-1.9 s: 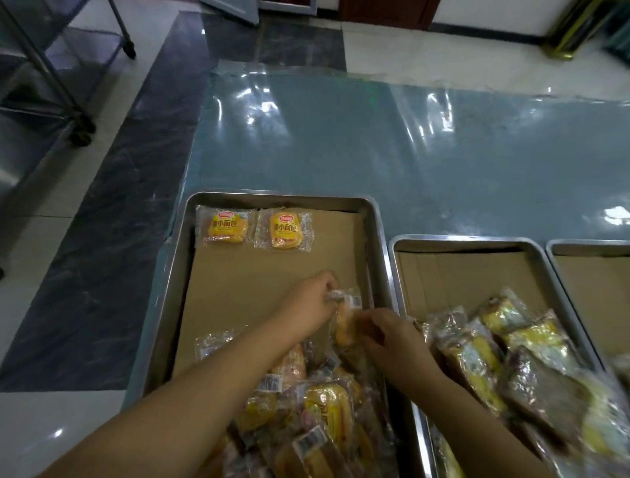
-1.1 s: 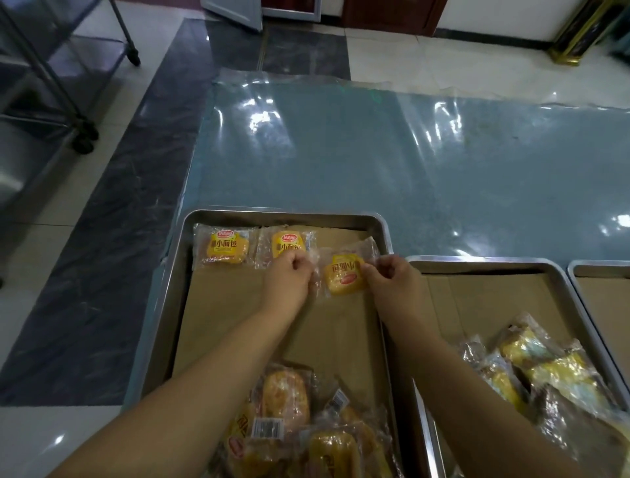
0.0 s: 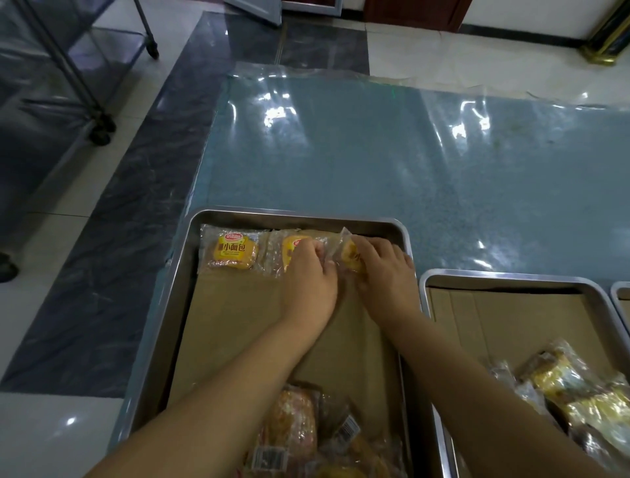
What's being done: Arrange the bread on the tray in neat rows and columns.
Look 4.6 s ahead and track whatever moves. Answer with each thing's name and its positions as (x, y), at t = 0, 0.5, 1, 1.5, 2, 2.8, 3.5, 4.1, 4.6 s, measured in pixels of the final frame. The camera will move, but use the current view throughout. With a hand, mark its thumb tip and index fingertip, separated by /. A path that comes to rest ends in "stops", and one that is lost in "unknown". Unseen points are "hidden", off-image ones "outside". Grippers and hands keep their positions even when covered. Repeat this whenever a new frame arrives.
yellow wrapped bread bun: (291, 424) (291, 424) (291, 424) (281, 399) (278, 343) (230, 294) (221, 308) stops
yellow wrapped bread bun: hidden hidden (247, 472) (247, 472) (247, 472) (247, 472) (248, 438) (303, 340) (291, 308)
left hand: (331, 258)/(330, 254) (325, 287)/(314, 248) (293, 321)/(292, 307) (267, 372)/(276, 375) (232, 342)/(247, 334) (205, 327)/(229, 282) (234, 322)/(249, 308) (231, 340)/(246, 299) (225, 342)/(244, 299)
right hand: (352, 271)/(356, 237) (329, 282)/(345, 241) (332, 311)/(332, 307) (305, 402)/(302, 378) (299, 350)/(295, 365) (270, 324)/(263, 305) (264, 401)/(271, 404) (323, 358)/(331, 324) (289, 323)/(296, 293)

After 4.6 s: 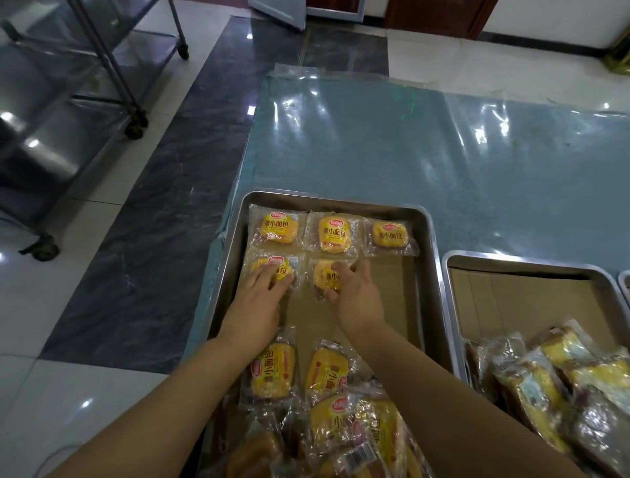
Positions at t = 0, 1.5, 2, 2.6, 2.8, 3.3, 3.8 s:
yellow wrapped bread bun: (330, 275) (343, 277) (335, 273) stops
yellow wrapped bread bun: (328, 373) (401, 284) stops
yellow wrapped bread bun: (273, 370) (273, 370) (273, 370) (273, 370) (273, 370) (279, 339) (275, 327)
yellow wrapped bread bun: (333, 418) (333, 418) (333, 418) (333, 418) (333, 418) (333, 418) (337, 431)
left hand: (273, 301)/(291, 265) (343, 286)/(346, 268) (352, 317)/(358, 278) (314, 308)/(322, 263) (280, 315)/(286, 289) (274, 354)/(284, 317) (261, 343)/(290, 311)
right hand: (328, 289)/(334, 264) (412, 288)/(417, 283) (411, 287)/(418, 271) (389, 300)/(392, 280) (352, 332)/(349, 327) (317, 352)/(318, 348) (340, 391)/(348, 401)

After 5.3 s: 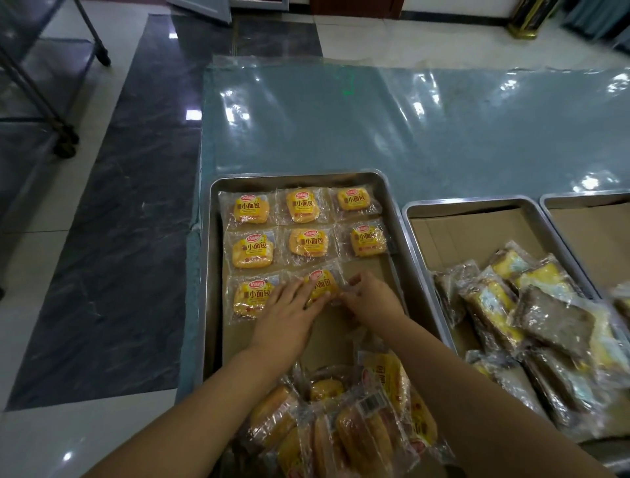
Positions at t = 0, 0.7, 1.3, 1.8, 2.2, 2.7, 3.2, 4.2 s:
yellow wrapped bread bun: (379, 373) (383, 373) (391, 271) (375, 283) (374, 282) (380, 282) stops
yellow wrapped bread bun: (272, 416) hidden hidden hidden hidden (280, 403) (285, 393) (400, 337)
left hand: (312, 313)/(330, 282) (340, 347)/(352, 314) (334, 316)/(341, 280) (330, 315)/(339, 278) (326, 314)/(330, 271) (268, 376)/(272, 357) (283, 397)/(280, 381) (383, 355)/(386, 330)
right hand: (340, 294)/(350, 281) (376, 341)/(375, 330) (410, 266)/(414, 267) (387, 292)/(374, 274) (389, 298)/(372, 274) (354, 366)/(346, 364) (357, 398)/(342, 378) (405, 358)/(397, 328)

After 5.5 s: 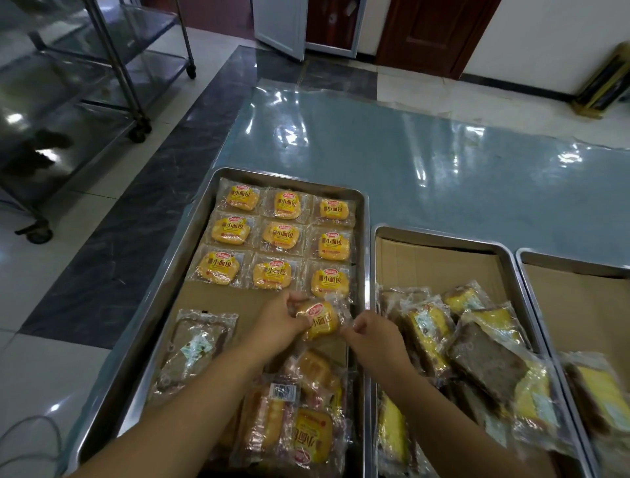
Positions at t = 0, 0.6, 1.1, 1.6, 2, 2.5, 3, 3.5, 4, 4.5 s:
yellow wrapped bread bun: (315, 370) (315, 370) (311, 374) (259, 321) (267, 327) (259, 315) (265, 313) stops
wrapped brown cake slice: (194, 350) (194, 350) (194, 350) (194, 350) (194, 350) (194, 350) (194, 350) (194, 350) (177, 361) (269, 313)
left hand: (312, 320)/(307, 299) (271, 326)/(277, 314) (242, 370)/(251, 366) (221, 324)/(231, 297) (240, 343)/(257, 299) (245, 302)/(262, 273) (254, 309)/(258, 287) (229, 304)/(226, 296) (196, 318)/(195, 326) (315, 278)/(313, 281)
right hand: (344, 328)/(351, 335) (322, 338)/(317, 313) (301, 363)/(309, 366) (261, 336)/(260, 332) (276, 329)/(276, 313) (251, 320)/(258, 300) (307, 317)/(315, 308) (310, 323)/(308, 308) (281, 325)/(279, 317) (294, 301)/(306, 303)

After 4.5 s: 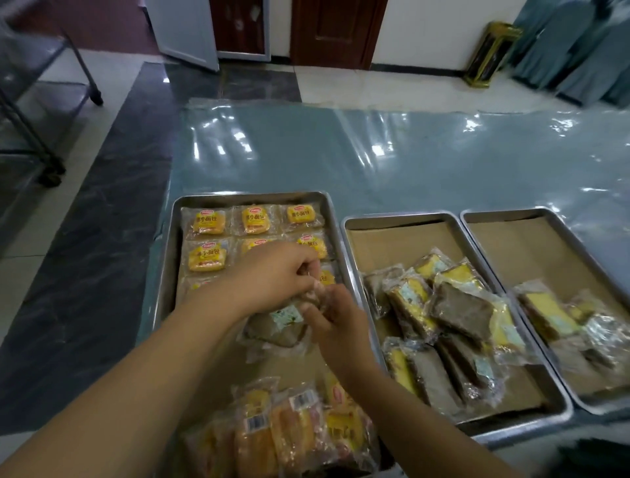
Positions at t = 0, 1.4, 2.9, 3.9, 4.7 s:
wrapped brown cake slice: (279, 323) (436, 298) stops
yellow wrapped bread bun: (256, 400) hidden (209, 339) (205, 340) (202, 339)
yellow wrapped bread bun: (212, 448) (212, 448) (212, 448) (212, 448) (186, 406)
yellow wrapped bread bun: (256, 445) (256, 445) (256, 445) (256, 445) (252, 404)
left hand: (314, 280)/(314, 283) (268, 340)/(272, 330) (170, 351)/(169, 353) (191, 367)/(202, 351) (200, 366)/(205, 372)
right hand: (301, 306)/(312, 304) (330, 334)/(322, 329) (233, 346)/(234, 321) (257, 357)/(245, 333) (261, 380)/(264, 376)

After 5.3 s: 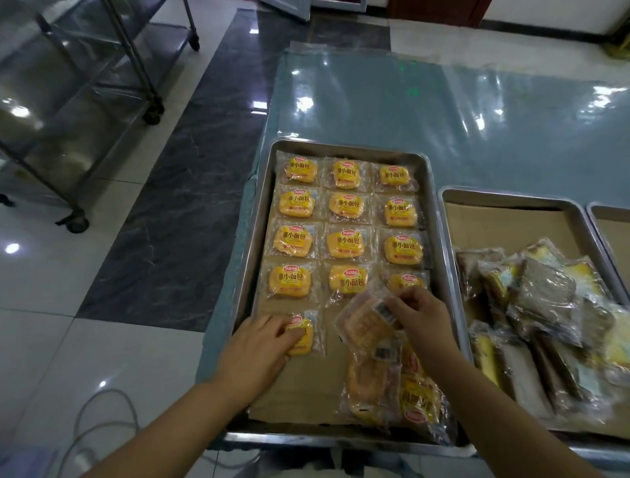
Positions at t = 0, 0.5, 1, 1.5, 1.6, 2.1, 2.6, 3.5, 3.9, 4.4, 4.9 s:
yellow wrapped bread bun: (298, 334) (295, 331) (291, 328) (287, 325) stops
yellow wrapped bread bun: (368, 321) (342, 322) (308, 325) (285, 380) (286, 379) (295, 375) (273, 377) (273, 377) (273, 377) (273, 377) hidden
yellow wrapped bread bun: (370, 382) (370, 382) (370, 382) (368, 378) (367, 378) (365, 374) (384, 356) (359, 333) stops
yellow wrapped bread bun: (367, 413) (367, 413) (367, 413) (367, 413) (367, 413) (367, 413) (367, 413) (367, 413) (367, 413) (376, 400) (353, 415)
left hand: (281, 380)/(297, 341) (331, 349)/(331, 297) (287, 309)/(285, 319) (270, 355)/(264, 348) (272, 360)/(266, 347) (333, 388)/(332, 357) (364, 363)/(372, 356) (350, 342)/(354, 320) (360, 356)/(357, 345) (358, 394)/(355, 396) (331, 377)/(341, 393)
right hand: (386, 299)/(388, 303) (361, 299)/(361, 289) (333, 325)/(337, 311) (325, 361)/(317, 340) (343, 354)/(333, 338) (376, 370)/(386, 347) (414, 332)/(417, 367) (390, 332)/(388, 332) (393, 357)/(402, 360) (437, 347)/(422, 333) (415, 381)/(407, 334)

